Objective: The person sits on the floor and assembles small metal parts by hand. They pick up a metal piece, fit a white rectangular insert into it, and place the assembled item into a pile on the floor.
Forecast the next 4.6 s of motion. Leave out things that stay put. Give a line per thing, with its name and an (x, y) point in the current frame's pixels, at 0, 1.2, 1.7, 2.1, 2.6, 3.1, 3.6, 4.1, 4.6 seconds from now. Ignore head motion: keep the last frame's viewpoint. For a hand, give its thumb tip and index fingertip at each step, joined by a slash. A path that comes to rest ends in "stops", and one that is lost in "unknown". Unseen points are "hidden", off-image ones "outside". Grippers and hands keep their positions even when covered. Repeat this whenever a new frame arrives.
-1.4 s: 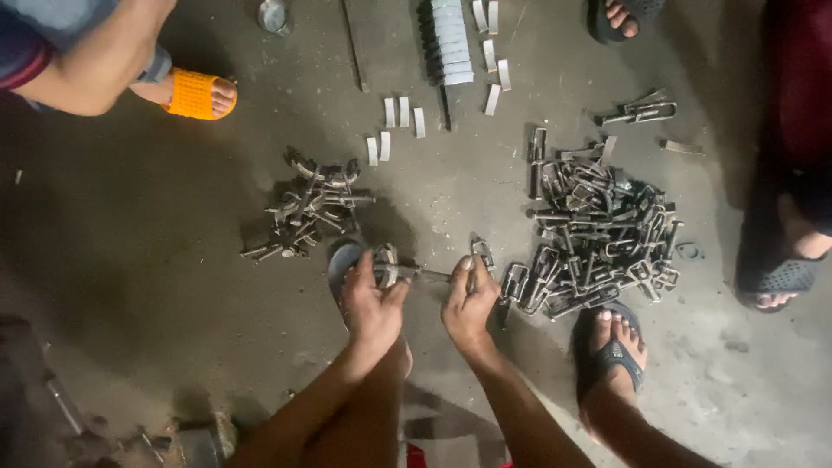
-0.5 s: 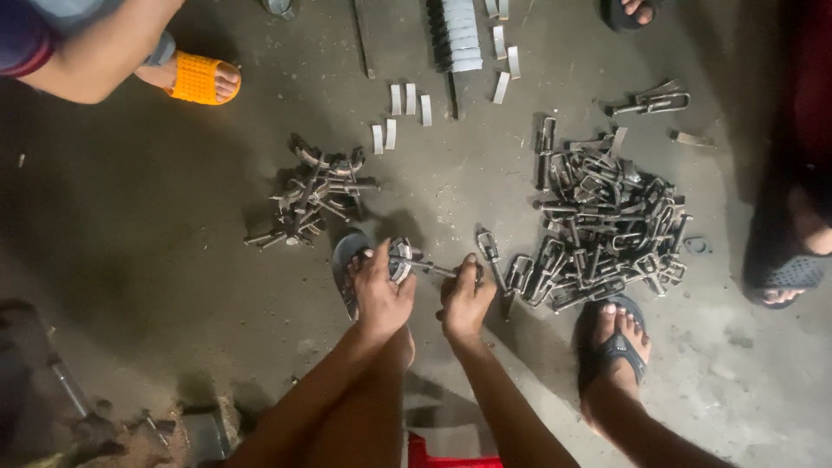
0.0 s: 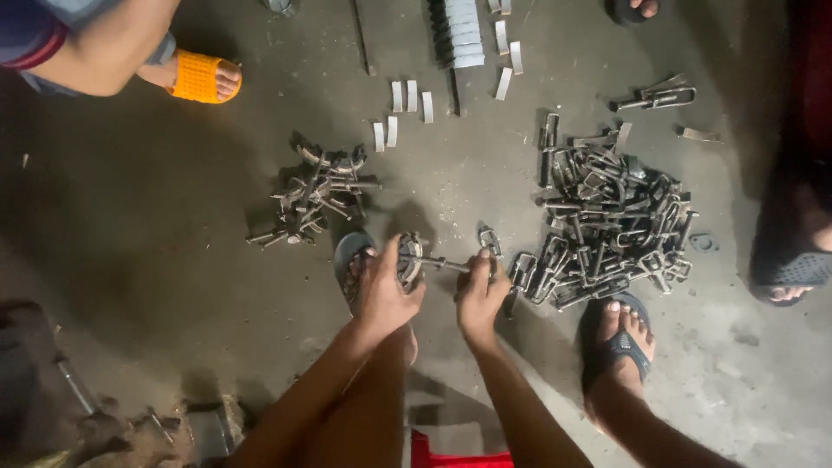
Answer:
metal screw clamp with curved plates: (419, 261) (380, 259) (378, 246) (430, 243) (443, 245) (441, 242) (440, 247) stops
bare metal loop clamp with bolt: (489, 270) (437, 305) (432, 315) (433, 317) (484, 263) (467, 227) (453, 223) (448, 224) (489, 192)
left hand: (420, 284)/(402, 239) (404, 246)/(381, 214) (359, 222)/(372, 185) (445, 276)/(446, 279) (430, 267)/(424, 255) (420, 252)/(421, 250) (420, 267)/(421, 254) (421, 255)/(421, 246) (417, 258)/(417, 257)
right hand: (487, 250)/(464, 270) (410, 309)/(414, 322) (422, 311)/(423, 314) (436, 283)/(431, 295) (497, 254)/(496, 244) (444, 218)/(453, 210) (430, 220)/(443, 216) (433, 222)/(440, 216) (477, 176)/(477, 194)

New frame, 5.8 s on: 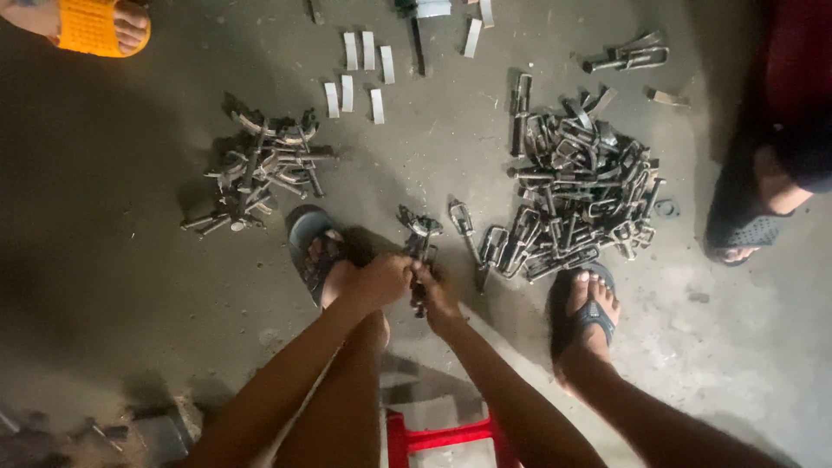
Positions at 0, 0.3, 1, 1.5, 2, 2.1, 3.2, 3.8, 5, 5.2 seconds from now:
metal screw clamp with curved plates: (420, 237) (415, 246) (392, 239) (388, 256) (383, 251) (385, 248) (273, 193) hidden hidden hidden
bare metal loop clamp with bolt: (419, 294) (426, 268) (460, 263) (438, 263) (445, 261) (449, 264) hidden hidden (426, 279) (426, 279)
left hand: (417, 268)/(405, 261) (403, 258)/(411, 206) (388, 247)/(378, 230) (401, 272)/(396, 252) (397, 256)/(368, 233) (398, 263)/(366, 231) (278, 211)/(249, 187) (372, 280)/(379, 269) (421, 263)/(410, 217) (389, 238)/(394, 224)
right hand: (415, 264)/(416, 272) (417, 274)/(423, 287) (452, 262)/(447, 254) (418, 259)/(434, 258) (441, 243)/(438, 255) (442, 243)/(438, 259) (302, 199)/(305, 198) (379, 228)/(382, 204) (450, 222)/(459, 224) (399, 184)/(406, 200)

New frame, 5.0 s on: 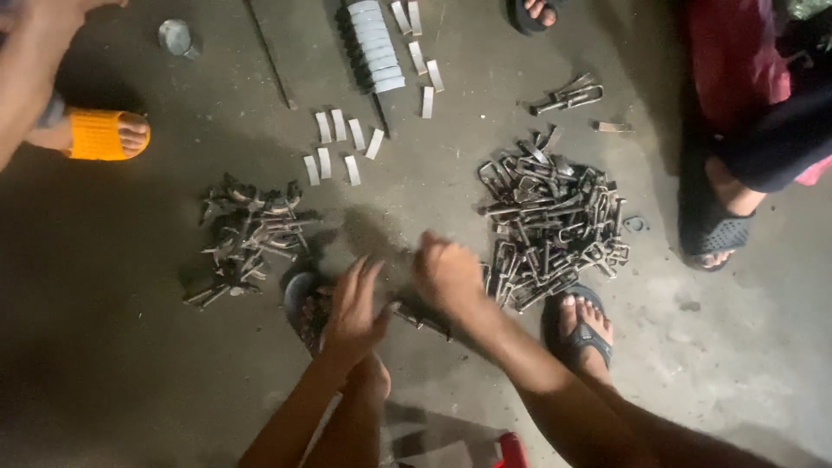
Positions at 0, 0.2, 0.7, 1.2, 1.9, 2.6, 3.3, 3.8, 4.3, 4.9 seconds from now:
metal screw clamp: hidden hidden (343, 294) (317, 283) (329, 271) (322, 271) (331, 262) (341, 261) (388, 241) (390, 234)
curved silver metal shoe: (389, 85) (389, 85) (389, 85) (380, 88) (379, 266) (368, 274) (372, 271) (384, 265) (444, 271) (444, 276)
left hand: (395, 307)/(383, 265) (374, 286)/(376, 273) (353, 287)/(345, 269) (322, 272)/(328, 277) (334, 273)/(329, 268) (320, 261)/(322, 268) (311, 251)/(320, 266) (331, 248)/(325, 263) (392, 235)/(374, 251) (488, 255)/(493, 230)
right hand: (420, 265)/(430, 265) (367, 238)/(376, 251) (353, 119)/(353, 88) (385, 104)/(379, 94) (398, 256)/(400, 257) (379, 279)/(384, 276) (391, 281)/(391, 275) (408, 274)/(410, 267) (456, 290)/(463, 281) (435, 306)/(436, 302)

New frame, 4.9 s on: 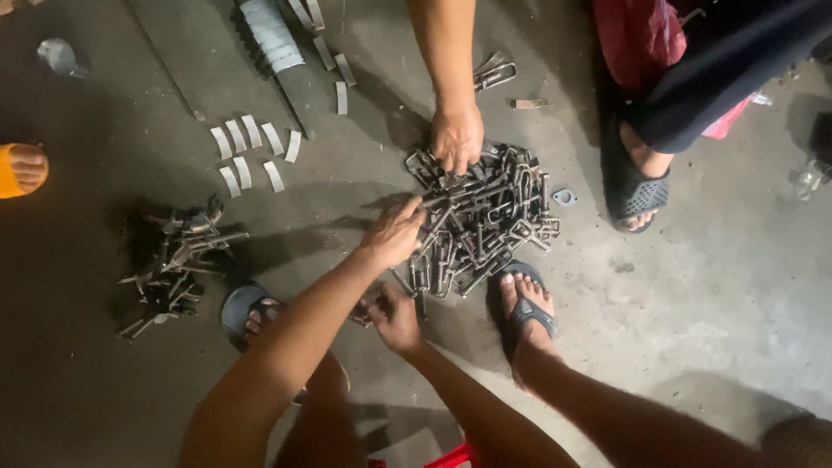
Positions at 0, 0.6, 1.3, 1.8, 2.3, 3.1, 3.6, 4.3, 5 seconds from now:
metal screw clamp: (315, 236) (315, 228) (245, 278) (251, 270) (261, 270) (245, 270) (264, 272) stops
curved silver metal shoe: (378, 272) (378, 277) (299, 284) (286, 270) (285, 270) (272, 271) (282, 271) (291, 272) (300, 272)
white rectangular insert with brown back: (274, 175) (274, 175) (274, 175) (274, 175) (274, 175) (298, 216) (303, 283) (295, 271) (294, 271)
left hand: (418, 246)/(421, 219) (302, 227)/(297, 229) (208, 253)/(212, 255) (245, 268)/(240, 265) (260, 274)/(252, 268) (248, 278)/(240, 271) (256, 276)/(248, 268) (254, 278)/(249, 269) (262, 276)/(253, 269)
right hand: (370, 303)/(370, 299) (393, 294)/(395, 288) (314, 295)/(318, 291) (312, 280)/(315, 270) (301, 263)/(309, 251) (294, 227)/(305, 223) (302, 281)/(300, 287) (301, 265)/(308, 276) (408, 206)/(414, 208)

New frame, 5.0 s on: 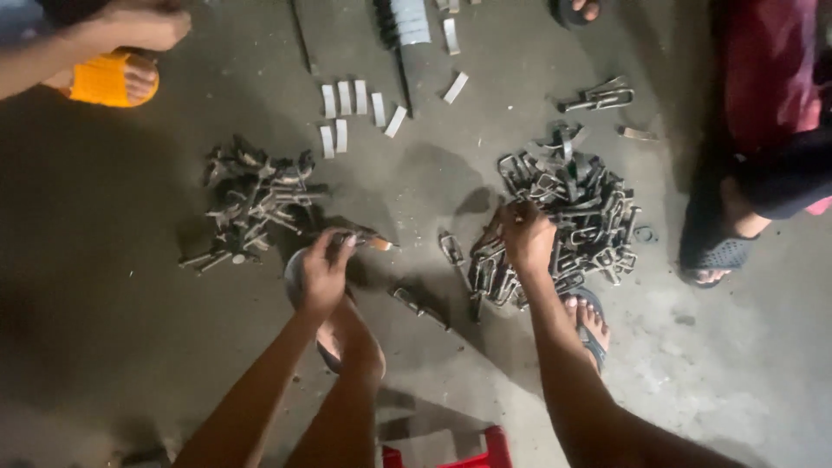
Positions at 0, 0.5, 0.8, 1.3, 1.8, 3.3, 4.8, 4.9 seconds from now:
right hand: (505, 206)/(507, 209) (458, 160)/(467, 154) (550, 175)/(558, 159) (554, 196)/(567, 194) (561, 165)/(561, 176) (400, 253)/(402, 249) (391, 254)/(393, 247) (391, 259)/(394, 252)

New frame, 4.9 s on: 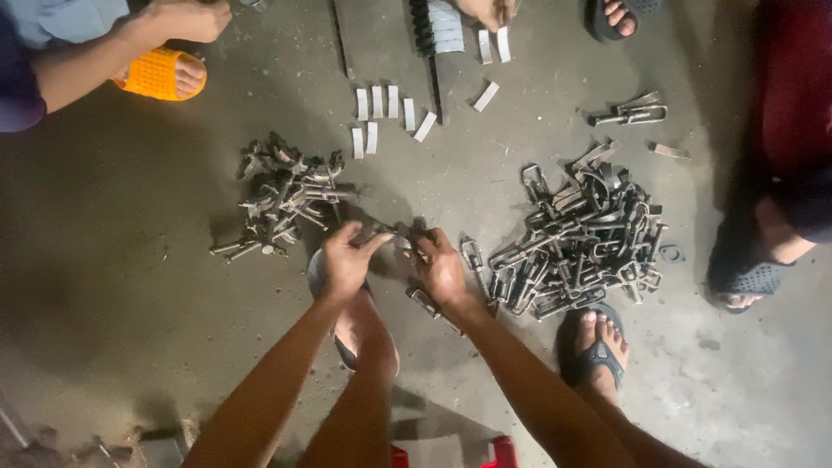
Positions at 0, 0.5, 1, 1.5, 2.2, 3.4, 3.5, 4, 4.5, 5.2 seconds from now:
metal screw clamp: (381, 233) (375, 230) (375, 230) (373, 233) (375, 231) (373, 228) (372, 229) (374, 232) (389, 241) (401, 249)
curved dark metal strip: (402, 242) (397, 241) (396, 241) (397, 243) (546, 202) hidden hidden hidden hidden hidden
left hand: (390, 238)/(374, 231) (381, 238)/(369, 222) (382, 236)/(373, 229) (384, 232)/(376, 229) (378, 232)/(372, 229) (377, 230)/(367, 225) (378, 231)/(369, 225) (377, 229)/(372, 227) (394, 242)/(394, 220) (406, 254)/(387, 227)
right hand: (412, 261)/(415, 254) (408, 254)/(412, 246) (408, 258)/(413, 250) (411, 258)/(411, 255) (538, 200)/(545, 201) (427, 254)/(433, 246) (422, 253)/(426, 248) (418, 261)/(422, 257) (393, 255)/(396, 241) (416, 250)/(418, 243)

